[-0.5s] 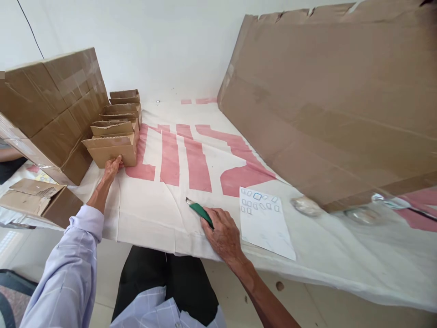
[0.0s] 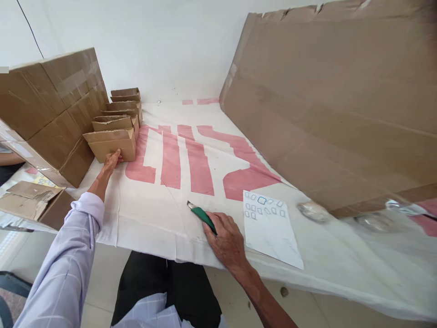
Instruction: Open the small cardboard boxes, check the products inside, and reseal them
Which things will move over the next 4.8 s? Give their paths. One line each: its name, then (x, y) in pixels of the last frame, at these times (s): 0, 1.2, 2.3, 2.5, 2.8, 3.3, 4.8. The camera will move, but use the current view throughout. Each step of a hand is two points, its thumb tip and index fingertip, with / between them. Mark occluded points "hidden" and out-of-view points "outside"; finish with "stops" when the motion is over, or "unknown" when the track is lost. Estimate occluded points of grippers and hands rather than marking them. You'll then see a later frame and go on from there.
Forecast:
small taped cardboard box: (38, 204) (38, 204) (38, 204) (48, 209) (71, 210) (133, 218) (161, 208)
green utility knife: (202, 216) (203, 219) (201, 221) (201, 221) (202, 220) (201, 218) (208, 243)
left hand: (122, 144)/(121, 157) (136, 168)/(134, 165) (11, 215)/(1, 212) (9, 204)/(5, 207) (35, 211)/(36, 211) (101, 233)/(94, 210) (142, 260)/(122, 203)
right hand: (205, 221)/(203, 213) (205, 224)/(203, 216) (203, 225)/(202, 217) (203, 225)/(202, 217) (204, 224)/(202, 217) (204, 223)/(201, 215) (195, 234)/(195, 213)

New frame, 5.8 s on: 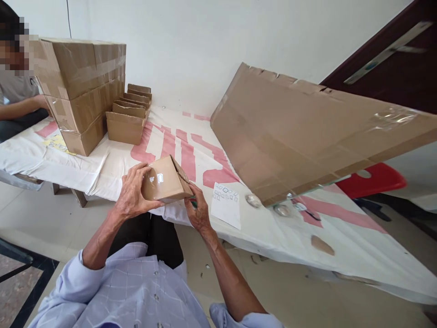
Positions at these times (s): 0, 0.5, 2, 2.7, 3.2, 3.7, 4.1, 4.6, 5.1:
small taped cardboard box: (166, 180) (165, 181) (146, 180) (129, 173) (147, 184) (148, 186) stops
green utility knife: (193, 201) (194, 201) (210, 199) stops
left hand: (163, 206)/(154, 169) (166, 207)/(162, 179) (129, 193)/(119, 161) (108, 182)/(110, 168) (131, 194)/(124, 164) (127, 182)/(122, 170) (130, 185)/(121, 175) (131, 185)/(126, 177) (131, 189)/(132, 170)
right hand: (185, 197)/(187, 184) (185, 197)/(187, 185) (173, 196)/(179, 177) (173, 195)/(175, 178) (179, 193)/(179, 181) (179, 192)/(178, 184) stops

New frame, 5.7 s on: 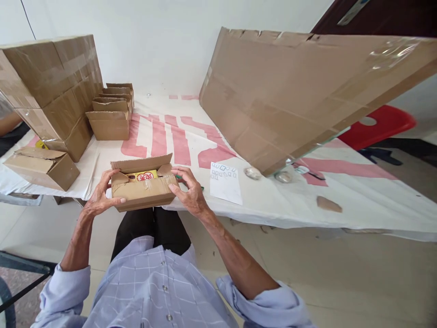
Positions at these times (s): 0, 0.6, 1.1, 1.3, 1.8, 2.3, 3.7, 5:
small taped cardboard box: (143, 184) (145, 188) (142, 187) (142, 188) (145, 189) (147, 185) (152, 187) (144, 188)
left hand: (125, 199)/(120, 172) (132, 205)/(125, 170) (133, 206)/(126, 171) (132, 207)/(126, 170) (119, 211)/(124, 173) (120, 189)/(124, 172) (128, 202)/(125, 172) (134, 209)/(120, 168)
right hand: (169, 185)/(168, 174) (153, 190)/(151, 188) (154, 186)/(153, 188) (154, 185)/(152, 187) (165, 210)/(161, 217) (175, 193)/(174, 179) (180, 204)/(179, 208) (156, 182)/(153, 176)

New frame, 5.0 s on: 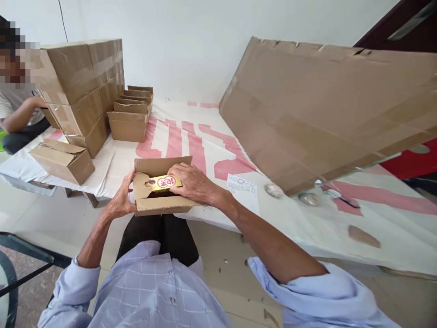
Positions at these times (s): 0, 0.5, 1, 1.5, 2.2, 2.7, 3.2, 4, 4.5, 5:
small taped cardboard box: (161, 190) (144, 153) (145, 148) stops
yellow snack box: (165, 183) (206, 141) (181, 163) (177, 172) (185, 176) (180, 172) (176, 176) (195, 137) (177, 167) (174, 165)
left hand: (146, 209)/(136, 167) (135, 167)/(123, 135) (153, 190)/(146, 171) (165, 177)/(158, 164) (176, 191)/(168, 170) (164, 179)/(161, 170) (165, 182)/(161, 177) (172, 150)/(167, 135) (166, 173)/(161, 167) (162, 177)/(158, 168)
right hand: (171, 185)/(169, 179) (225, 144)/(226, 136) (202, 169)/(200, 169) (184, 189)/(181, 184) (204, 180)/(197, 177) (192, 184)/(195, 176) (186, 185)/(187, 179) (214, 154)/(214, 140) (189, 175)/(189, 171) (188, 175)/(188, 167)

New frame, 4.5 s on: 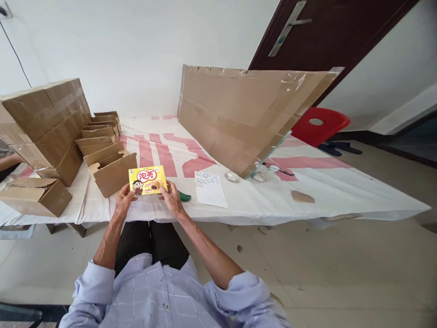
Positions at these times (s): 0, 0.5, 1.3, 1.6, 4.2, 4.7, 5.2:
small taped cardboard box: (111, 170) (111, 170) (115, 170) (122, 170) hidden (108, 175) hidden
yellow snack box: (147, 180) (143, 180) (74, 149) hidden hidden hidden hidden
left hand: (139, 188)/(136, 183) (135, 193)/(132, 185) (76, 164)/(61, 160) unknown
right hand: (160, 185)/(161, 181) (157, 186)/(158, 178) (134, 169)/(131, 170) (150, 181)/(150, 184) unknown

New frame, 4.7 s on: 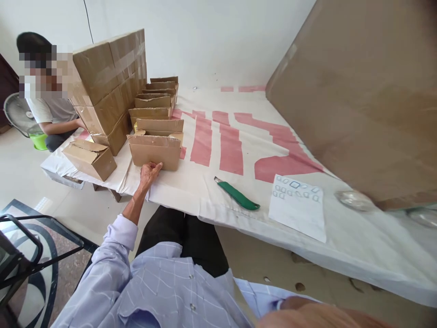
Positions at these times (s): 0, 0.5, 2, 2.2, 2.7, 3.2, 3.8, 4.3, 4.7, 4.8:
small taped cardboard box: (156, 148) hidden (155, 129) (149, 130) (148, 128) (154, 120) (155, 109) stops

